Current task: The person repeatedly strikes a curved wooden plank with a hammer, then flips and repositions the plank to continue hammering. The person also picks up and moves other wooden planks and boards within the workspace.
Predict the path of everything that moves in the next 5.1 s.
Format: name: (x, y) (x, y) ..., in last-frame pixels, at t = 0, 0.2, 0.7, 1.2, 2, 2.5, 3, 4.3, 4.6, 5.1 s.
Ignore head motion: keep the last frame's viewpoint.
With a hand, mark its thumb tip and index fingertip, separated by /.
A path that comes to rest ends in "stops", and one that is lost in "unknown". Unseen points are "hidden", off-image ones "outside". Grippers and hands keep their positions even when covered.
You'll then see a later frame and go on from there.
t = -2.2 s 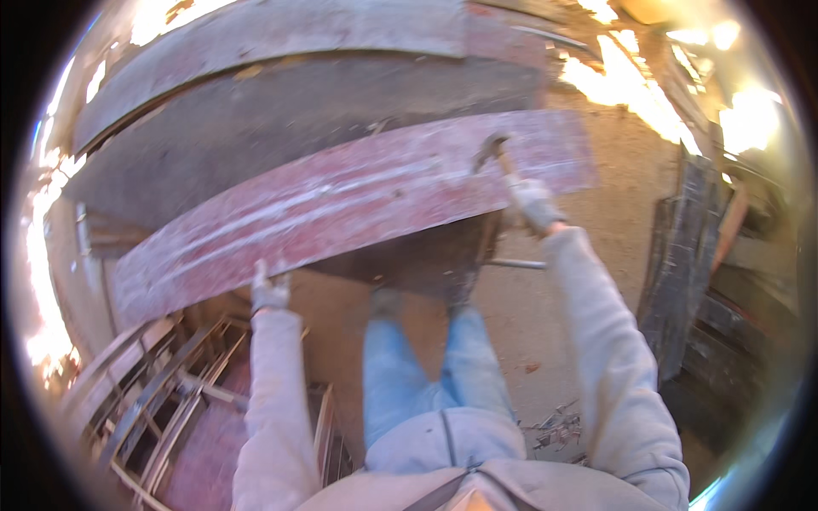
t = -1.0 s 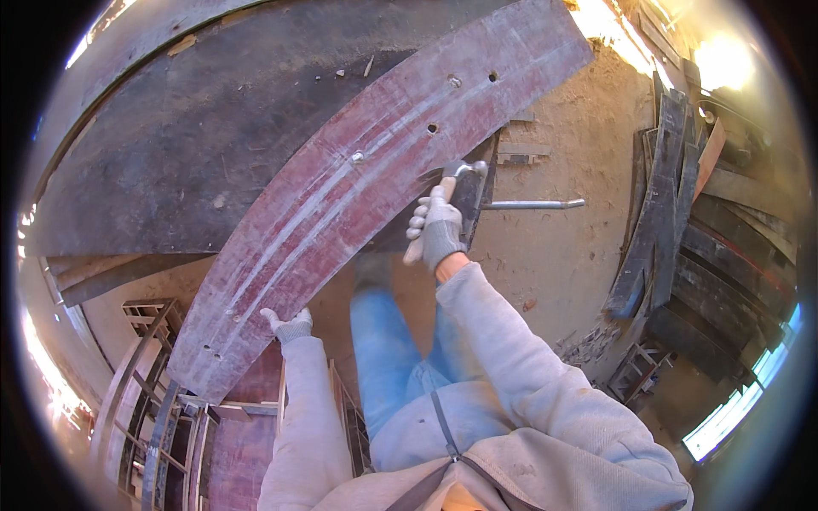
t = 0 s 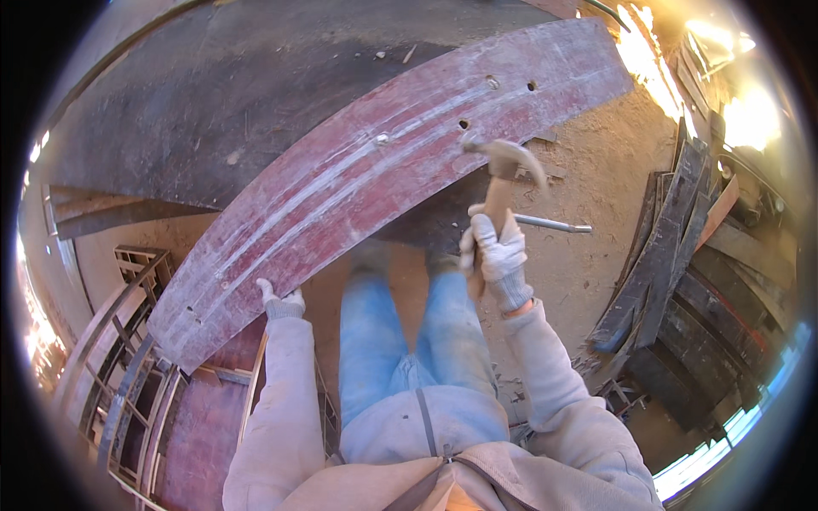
long reddish wooden plank with white streaks: (359, 162) (353, 161) (348, 163) (351, 161) (341, 162) (360, 161) (367, 162) (372, 167) (369, 167) (378, 169)
claw hammer with wooden handle: (497, 199) (518, 206) (470, 208) (477, 213) (426, 217) (500, 188) (427, 186) (442, 185) (448, 179) (472, 174)
left hand: (256, 278)/(268, 271) (254, 281)/(264, 274) (256, 283)/(266, 275) (263, 285)/(272, 279) (260, 285)/(269, 281) (268, 284)/(281, 278) (276, 278)/(292, 266) (273, 282)/(286, 277) (273, 283)/(287, 276) (283, 282)/(293, 272)
right hand: (490, 210)/(487, 216) (495, 218)/(490, 226) (472, 217)/(475, 228) (503, 208)/(474, 224) (425, 226)/(432, 230) (482, 205)/(493, 202) (454, 186)/(443, 177) (466, 178)/(466, 176) (479, 178)/(477, 176) (475, 181)/(482, 175)

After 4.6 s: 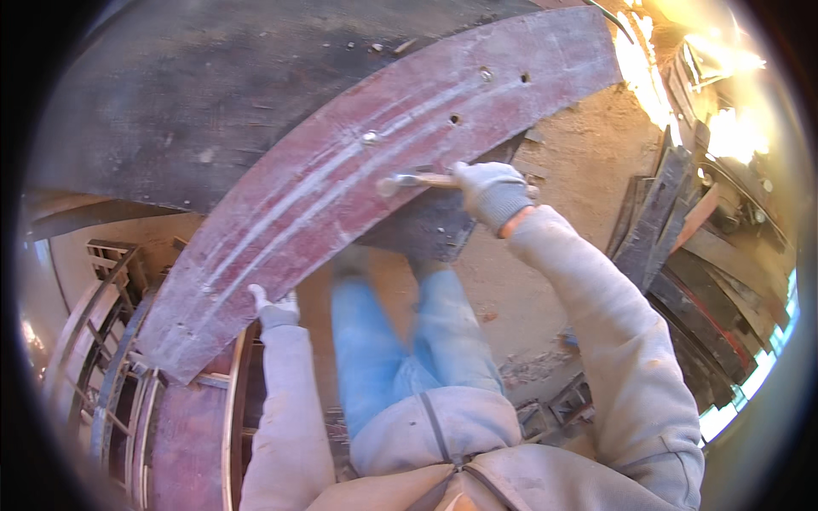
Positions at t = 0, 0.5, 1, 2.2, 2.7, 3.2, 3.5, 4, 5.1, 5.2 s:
long reddish wooden plank with white streaks: (350, 161) (360, 164) (345, 154) (352, 147) (351, 143) (347, 145) (330, 138) (328, 132) (348, 132) (349, 134)
claw hammer with wooden handle: (438, 181) (464, 177) (513, 200) (484, 205) (487, 194) (508, 261) (484, 254) (490, 230) (507, 175) (498, 185)
left hand: (248, 285)/(262, 275) (258, 283)/(269, 272) (241, 296)/(247, 288) (246, 290)/(252, 286) (248, 288)/(254, 282) (247, 287)/(254, 279) (243, 285)/(250, 276) (242, 283)/(251, 275) (257, 280)/(264, 272) (259, 280)/(266, 272)
right hand: (471, 183)/(470, 179) (467, 185)/(475, 179) (511, 230)/(510, 229) (504, 232)/(521, 225) (493, 221)/(519, 210) (514, 250)/(492, 262) (483, 251)/(471, 265) (484, 251)/(467, 263) (491, 195)/(511, 202) (485, 201)/(499, 207)

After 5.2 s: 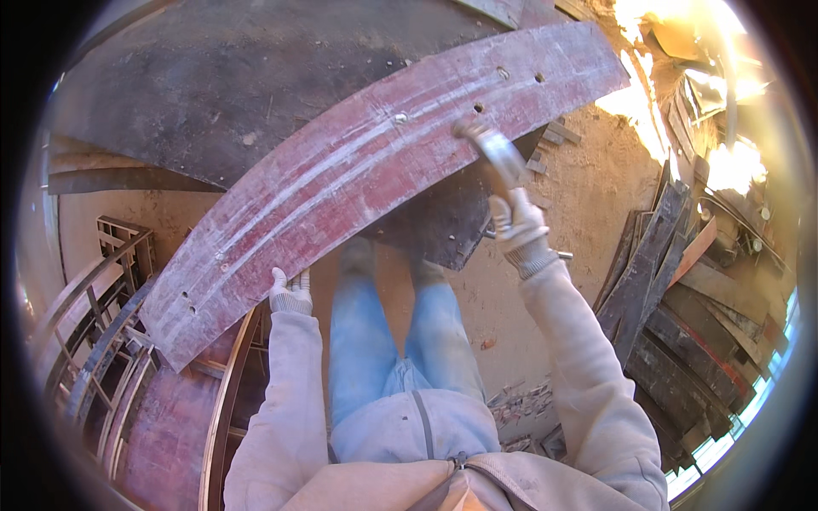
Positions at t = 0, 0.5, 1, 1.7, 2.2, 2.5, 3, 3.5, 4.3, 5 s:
long reddish wooden plank with white streaks: (374, 143) (382, 151) (386, 152) (358, 169) (393, 153) (412, 150) (414, 136) (408, 146) (399, 135) (404, 131)
claw hammer with wooden handle: (505, 183) (495, 181) (471, 221) (322, 307) (387, 294) (403, 270) (395, 257) (390, 258) (401, 258) (413, 278)
left hand: (274, 266)/(280, 262) (296, 267)/(293, 263) (320, 268)/(316, 260) (220, 323)/(233, 301) (282, 297)/(301, 288) (238, 324)/(242, 325) (230, 309)/(234, 309) (230, 310)/(231, 313) (220, 335)/(228, 334) (226, 333)/(230, 335)
right hand: (494, 194)/(506, 204) (487, 200)/(492, 210) (472, 249)/(464, 262) (314, 307)/(315, 315) (383, 298)/(377, 303) (412, 259)/(390, 274) (401, 252)/(378, 262) (376, 260)/(365, 272) (381, 281)/(373, 289) (406, 297)/(407, 303)

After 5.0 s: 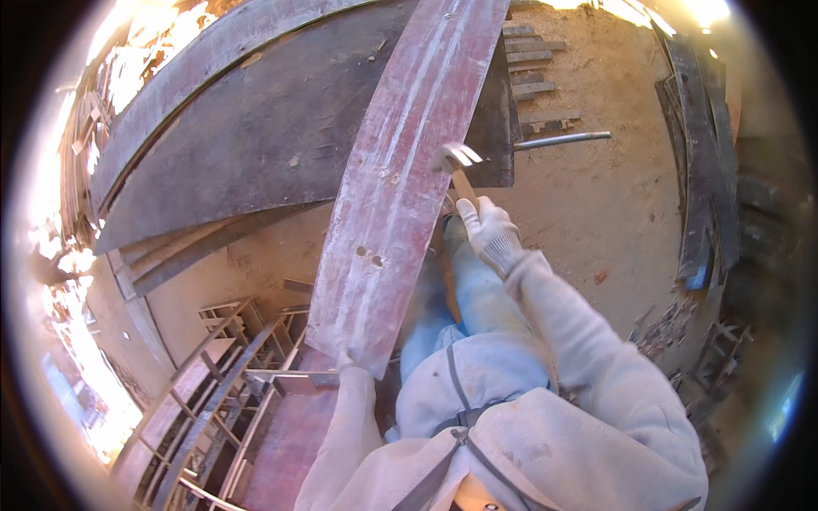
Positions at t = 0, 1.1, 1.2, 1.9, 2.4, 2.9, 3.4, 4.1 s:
long reddish wooden plank with white streaks: (417, 109) (411, 111) (417, 105) (411, 86) (417, 64) (393, 100) (384, 95) (370, 27)
claw hammer with wooden handle: (464, 189) (490, 199) (466, 191) (432, 182) (439, 206) (446, 171) (490, 172) (415, 85)
left hand: (340, 339)/(347, 344) (338, 344)/(344, 354) (334, 342)/(346, 348) (372, 376)/(380, 390) (360, 355)/(369, 369) (338, 351)/(346, 364) (333, 348)/(341, 361) (295, 262)/(285, 265)
right hand: (463, 203)/(473, 217) (480, 206)/(487, 212) (475, 210)/(483, 210) (467, 174)/(461, 166) (468, 212)/(464, 197) (462, 196)/(467, 187) (495, 199)/(507, 184) (432, 89)/(401, 93)

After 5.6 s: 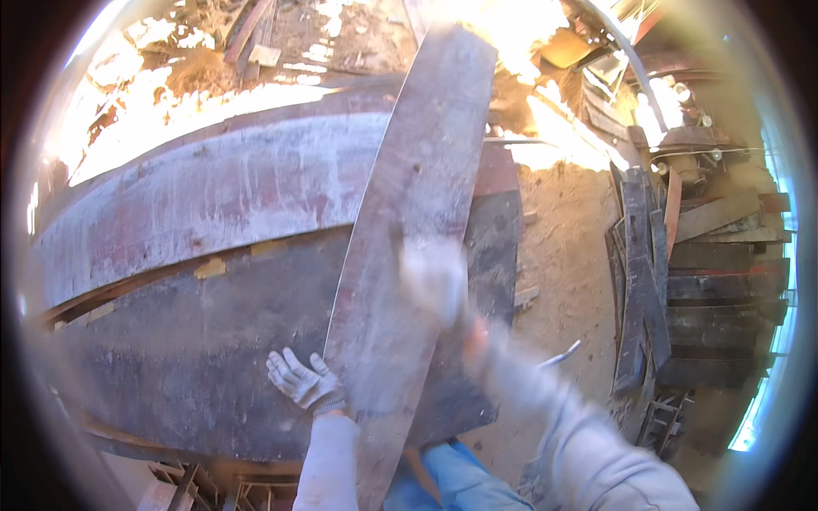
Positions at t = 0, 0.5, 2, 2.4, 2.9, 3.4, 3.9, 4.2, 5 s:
long reddish wooden plank with white streaks: (414, 211) (396, 241) (319, 311) (319, 311) (319, 311) (319, 311) (319, 311) (319, 311) (432, 273)
claw hammer with wooden handle: (419, 262) (497, 444) outside outside (598, 450) (660, 397) (668, 292) (618, 228) (581, 189)
left hand: (313, 356)/(285, 350) (328, 450)/(294, 445) outside outside/(477, 507) (601, 447)/(599, 452) (545, 395)/(553, 395) (560, 346)/(555, 342) (569, 310)/(557, 313) (559, 271)/(547, 256)
right hand: (402, 218)/(406, 235) (458, 406)/(465, 424) outside outside (593, 461)/(595, 453) (655, 404)/(650, 409) (669, 302)/(664, 304) (626, 240)/(624, 230) (588, 197)/(587, 184)

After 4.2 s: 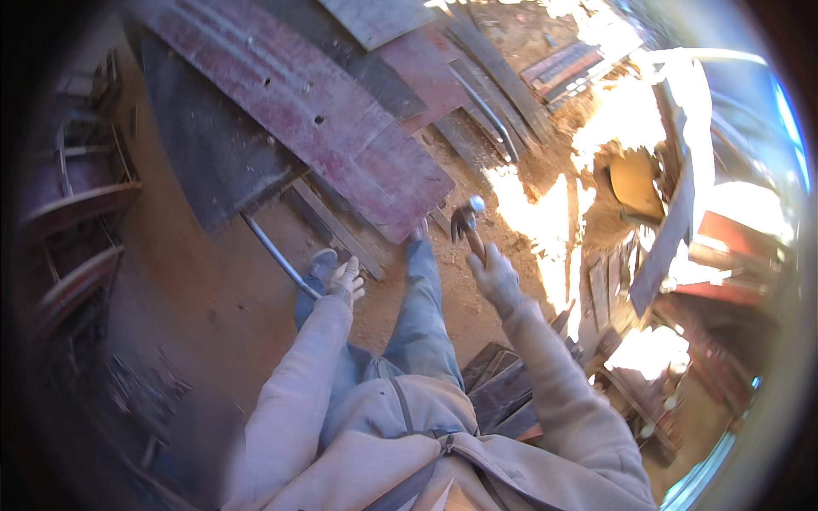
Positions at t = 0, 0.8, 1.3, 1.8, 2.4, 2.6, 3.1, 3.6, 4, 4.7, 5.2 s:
long reddish wooden plank with white streaks: (249, 66) (335, 139) (331, 129) (330, 119) (313, 115) (293, 96) (289, 72) (294, 63) (291, 69) stops
claw hammer with wooden handle: (476, 241) (488, 189) (451, 197) (446, 199) (457, 203) (417, 207) (340, 245) (351, 234) (356, 229) (360, 222) (349, 268)
left hand: (354, 257)/(352, 263) (393, 230)/(407, 223) (389, 233)/(405, 221) (385, 233)/(395, 230) (375, 244)/(389, 238) (366, 258)/(385, 235) (342, 270)/(354, 242) (364, 249)/(384, 240) (379, 251)/(380, 252) (390, 260)/(389, 262) (378, 258)/(383, 259)
right hand: (469, 260)/(481, 257) (486, 201)/(499, 195) (448, 206)/(463, 199) (450, 214)/(461, 200) (453, 222)/(457, 216) (420, 230)/(432, 226) (349, 258)/(365, 242) (359, 251)/(374, 237) (360, 258)/(366, 243) (362, 241)/(375, 247) (355, 272)/(359, 253)

